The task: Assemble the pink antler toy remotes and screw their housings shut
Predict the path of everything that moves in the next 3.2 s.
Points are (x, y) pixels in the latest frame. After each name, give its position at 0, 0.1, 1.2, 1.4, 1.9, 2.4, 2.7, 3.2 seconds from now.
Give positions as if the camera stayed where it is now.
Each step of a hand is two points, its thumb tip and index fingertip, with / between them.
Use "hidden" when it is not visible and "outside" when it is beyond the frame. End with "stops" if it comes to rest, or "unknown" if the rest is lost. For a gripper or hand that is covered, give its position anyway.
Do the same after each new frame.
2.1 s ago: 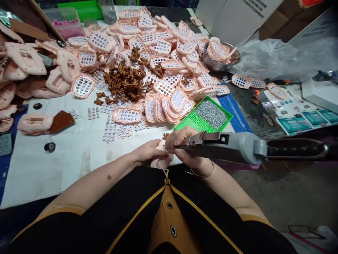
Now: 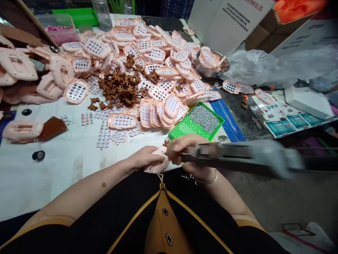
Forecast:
grey electric screwdriver: (243, 157) (266, 157) (234, 126) (235, 126) (236, 159) (224, 152) (225, 160) (250, 125)
pink toy remote with brown antlers: (159, 159) (159, 159) (151, 144) (149, 143) (151, 141) stops
right hand: (182, 168)/(176, 152) (205, 167)/(193, 149) (201, 124)/(202, 118) (204, 123)/(205, 118) (192, 159)/(194, 144) (176, 157)/(179, 151) (174, 166)/(179, 158) (211, 123)/(212, 115)

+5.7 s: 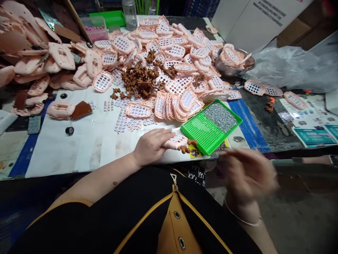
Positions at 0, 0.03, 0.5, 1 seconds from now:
pink toy remote with brown antlers: (176, 142) (175, 142) (170, 139) (164, 142)
left hand: (170, 145)/(176, 136) (170, 145)/(177, 136) (155, 137)/(162, 124) (165, 137)/(160, 129)
right hand: (221, 158)/(222, 142) (221, 158)/(222, 142) (182, 145)/(175, 135) (169, 148)/(167, 140)

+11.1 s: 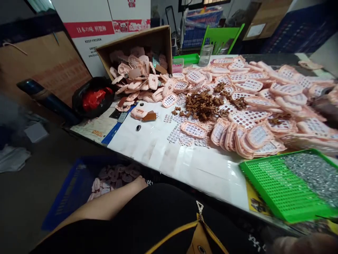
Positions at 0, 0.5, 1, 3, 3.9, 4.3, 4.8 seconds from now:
pink back shell with wired brown board: (139, 113) (139, 113) (147, 117) (164, 118) stops
pink back shell with speaker: hidden hidden hidden (137, 103) (159, 120) (173, 140) (184, 151)
green circuit board: hidden hidden hidden (144, 124) (171, 151) (188, 166) (189, 174)

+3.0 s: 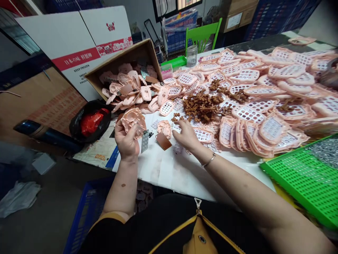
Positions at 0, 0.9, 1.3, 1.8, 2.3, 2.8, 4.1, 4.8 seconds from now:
pink back shell with speaker: (133, 121) (160, 135) (179, 153) (194, 163) (202, 168) (206, 170) (202, 168) (200, 175)
green circuit board: (145, 142) (180, 165) (202, 179) (205, 189) (221, 195) (223, 197) (217, 186) (227, 165)
left hand: (137, 124)/(129, 118) (162, 136)/(156, 127) (179, 158)/(186, 138) (187, 159)/(205, 164) (189, 156)/(219, 165) (191, 161)/(221, 164) (211, 158)/(208, 156) (210, 161)/(207, 163)
right hand: (169, 133)/(169, 123) (167, 149)/(165, 145) (190, 161)/(193, 166) (221, 167)/(217, 160) (207, 161)/(212, 157) (218, 164)/(216, 159) (229, 177)/(210, 155) (234, 170)/(227, 160)

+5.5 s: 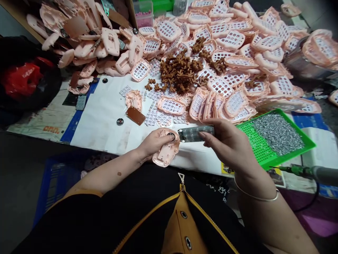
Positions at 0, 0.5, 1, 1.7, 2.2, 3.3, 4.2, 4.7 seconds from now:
pink back shell with speaker: (166, 147) (166, 150) (166, 149) (167, 147) (167, 144) (164, 145) (171, 143) (171, 144)
green circuit board: (195, 134) (193, 134) (191, 132) (185, 134) (171, 149) (169, 147) (179, 139) (179, 141)
left hand: (177, 137)/(177, 139) (175, 131)/(176, 142) (181, 141)/(178, 141) (177, 134)/(177, 132) (173, 133)/(173, 129) (170, 133)/(171, 130) (172, 132)/(173, 131) (168, 121)/(176, 132)
right hand: (200, 135)/(199, 125) (198, 146)/(194, 126) (194, 142)/(190, 123) (191, 139)/(186, 133) (177, 160)/(169, 155) (175, 160)/(169, 154) (183, 150)/(179, 143) (184, 152)/(180, 145)

